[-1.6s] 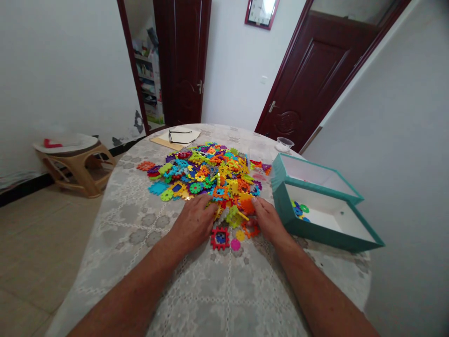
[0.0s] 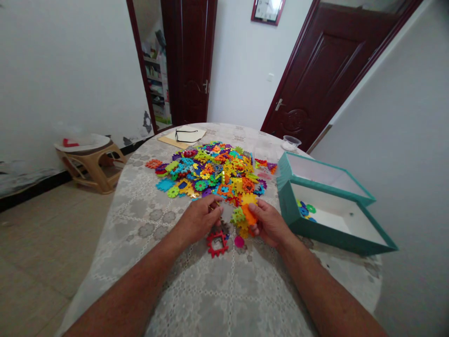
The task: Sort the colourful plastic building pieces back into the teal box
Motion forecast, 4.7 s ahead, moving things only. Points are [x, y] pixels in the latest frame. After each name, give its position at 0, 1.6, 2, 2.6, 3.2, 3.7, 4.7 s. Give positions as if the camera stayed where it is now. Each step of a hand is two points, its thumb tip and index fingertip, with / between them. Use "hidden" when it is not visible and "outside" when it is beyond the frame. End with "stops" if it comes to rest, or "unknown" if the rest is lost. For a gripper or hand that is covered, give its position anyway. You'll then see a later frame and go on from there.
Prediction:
orange square tile: [248, 213] [284, 185] [300, 165] hidden hidden hidden hidden
red square frame piece: [217, 244] [221, 241] [219, 235] [220, 221] [266, 215] [258, 221] [244, 223]
left hand: [222, 208]/[225, 204] [213, 255]/[220, 233] [218, 242]/[222, 231] [223, 231]/[232, 202] [217, 217]/[219, 210] [216, 213]/[215, 214] [220, 248]/[225, 230]
right hand: [248, 205]/[247, 208] [281, 189]/[280, 189] unknown

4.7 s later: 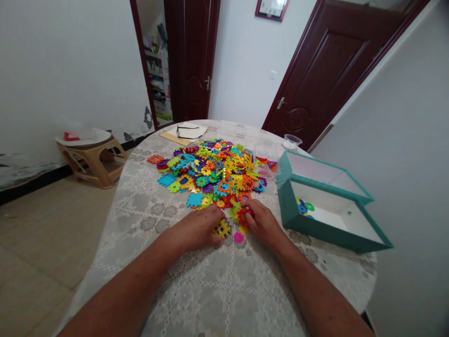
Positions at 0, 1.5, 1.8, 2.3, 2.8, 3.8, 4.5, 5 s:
red square frame piece: [245, 217] [243, 220] [240, 221] [237, 212] [242, 222] [301, 171] hidden hidden
lime green square piece: [235, 212] [232, 220] [230, 221] [232, 222] [233, 212] hidden hidden hidden
yellow lattice piece: [222, 228] [222, 219] [223, 215] [224, 209] [229, 215] hidden hidden hidden
yellow square frame piece: [273, 224] [273, 224] [273, 224] [273, 224] [273, 224] [273, 224] [268, 223] [254, 225]
left hand: [220, 242]/[225, 225] [229, 208]/[228, 213] [227, 226]/[233, 210] [234, 217]/[235, 206] unknown
right hand: [247, 214]/[241, 210] [242, 217]/[235, 214] [240, 218]/[235, 213] [236, 214]/[231, 209] [242, 222]/[240, 216] [308, 165]/[314, 162] [275, 226]/[267, 221] [260, 223]/[258, 220]

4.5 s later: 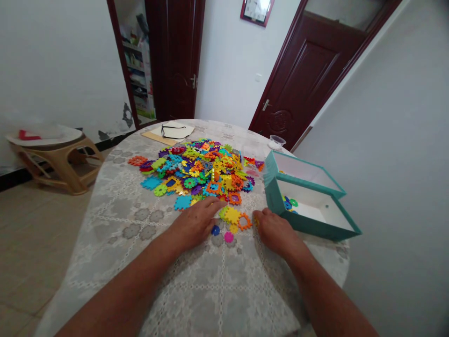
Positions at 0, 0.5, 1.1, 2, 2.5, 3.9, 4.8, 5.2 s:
yellow square frame piece: [257, 222] [243, 224] [228, 222] [225, 221] [217, 214] [225, 222] [274, 174] hidden
yellow square tile: [232, 215] [232, 216] [224, 219] [222, 218] [216, 212] [223, 220] [271, 174] hidden
orange square frame piece: [243, 222] hidden hidden hidden [242, 223] [230, 221] [277, 178] hidden
left hand: [213, 220]/[226, 207] [216, 226]/[223, 222] [220, 227]/[225, 215] [219, 217]/[222, 221] [214, 219]/[216, 217] [218, 223]/[226, 214] [219, 211]/[223, 202] [208, 203]/[212, 199]
right hand: [263, 223]/[255, 219] [249, 222]/[247, 219] [233, 224]/[235, 221] [229, 221]/[230, 217] [242, 212]/[236, 203] [236, 220]/[228, 219] [276, 181]/[273, 172] [295, 162]/[294, 156]

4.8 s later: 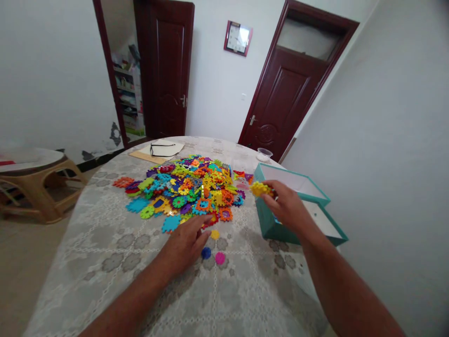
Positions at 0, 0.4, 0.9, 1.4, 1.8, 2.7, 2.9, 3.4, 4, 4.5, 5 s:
orange square frame piece: [225, 214] [225, 214] [224, 215] [225, 219] [211, 225] [197, 227] [199, 231] [208, 238] [207, 232] stops
small pink gear: [220, 257] [220, 257] [207, 249] [195, 241] [187, 235] hidden hidden hidden hidden hidden hidden
left hand: [209, 231]/[214, 221] [198, 223]/[203, 218] [224, 274]/[227, 269] [192, 238]/[195, 240] [182, 227]/[187, 227] [202, 224]/[204, 228] [205, 230]/[201, 238] [207, 237]/[206, 244] [205, 233]/[211, 230] [199, 238]/[200, 241] [199, 238]/[203, 239]
right hand: [264, 195]/[260, 187] [281, 174]/[280, 169] [224, 220]/[225, 210] [223, 226]/[222, 212] [211, 232]/[211, 215] [211, 229]/[209, 212] [229, 211]/[227, 200] [235, 208]/[233, 205] [217, 230]/[210, 232] [221, 223]/[211, 220] [217, 227]/[213, 224]

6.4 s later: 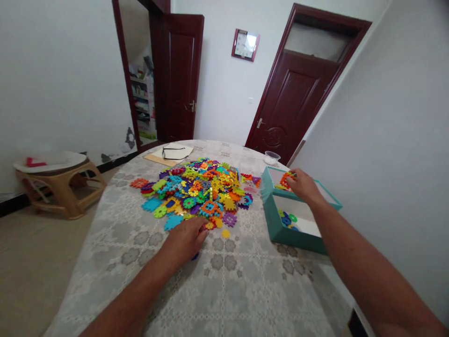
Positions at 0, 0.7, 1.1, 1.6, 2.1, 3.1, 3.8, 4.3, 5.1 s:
blue and orange square piece: [211, 209] [211, 209] [209, 212] [210, 229] [215, 236] [213, 236] [208, 246] [210, 245] [214, 239]
purple lattice piece: [229, 219] hidden hidden hidden [228, 221] [222, 226] [215, 239] [221, 256] [221, 257]
left hand: [206, 231]/[208, 228] [197, 228]/[201, 223] [196, 228]/[201, 220] [209, 233]/[211, 231] [210, 238]/[217, 233] [205, 240]/[221, 224] [201, 248]/[214, 245] [203, 248]/[213, 245] [208, 244]/[211, 241]
right hand: [287, 179]/[288, 174] [224, 216]/[221, 204] [215, 217]/[210, 211] [224, 227]/[219, 224] [231, 229]/[230, 219] [231, 221]/[231, 227] [221, 239]/[222, 243] [223, 234]/[223, 233] [226, 252]/[221, 248]

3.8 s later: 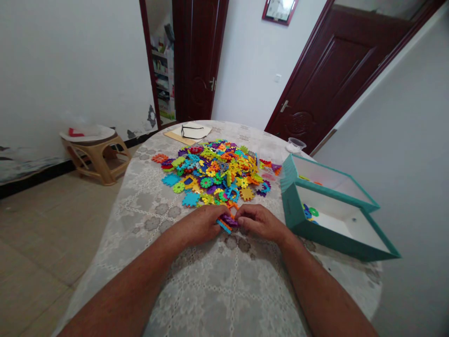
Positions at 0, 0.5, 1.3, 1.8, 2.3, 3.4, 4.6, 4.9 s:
purple lattice piece: [231, 220] [235, 236] [235, 238] [242, 210] [231, 214] [232, 218] [232, 219] [228, 217]
light blue square frame piece: [232, 192] [232, 192] [232, 192] [232, 192] [232, 192] [240, 197] [246, 194] [230, 213]
left hand: [217, 226]/[229, 225] [218, 226]/[229, 225] [223, 223]/[226, 221] [226, 224]/[231, 217] [226, 222]/[229, 219] [228, 223]/[228, 222] [226, 224]/[229, 221] [225, 223]/[229, 215]
right hand: [238, 220]/[237, 224] [238, 216]/[238, 215] [241, 234]/[236, 229] [248, 213]/[243, 212] [248, 209]/[235, 204] [239, 205]/[237, 199] [248, 198]/[243, 195] [234, 213]/[229, 215]

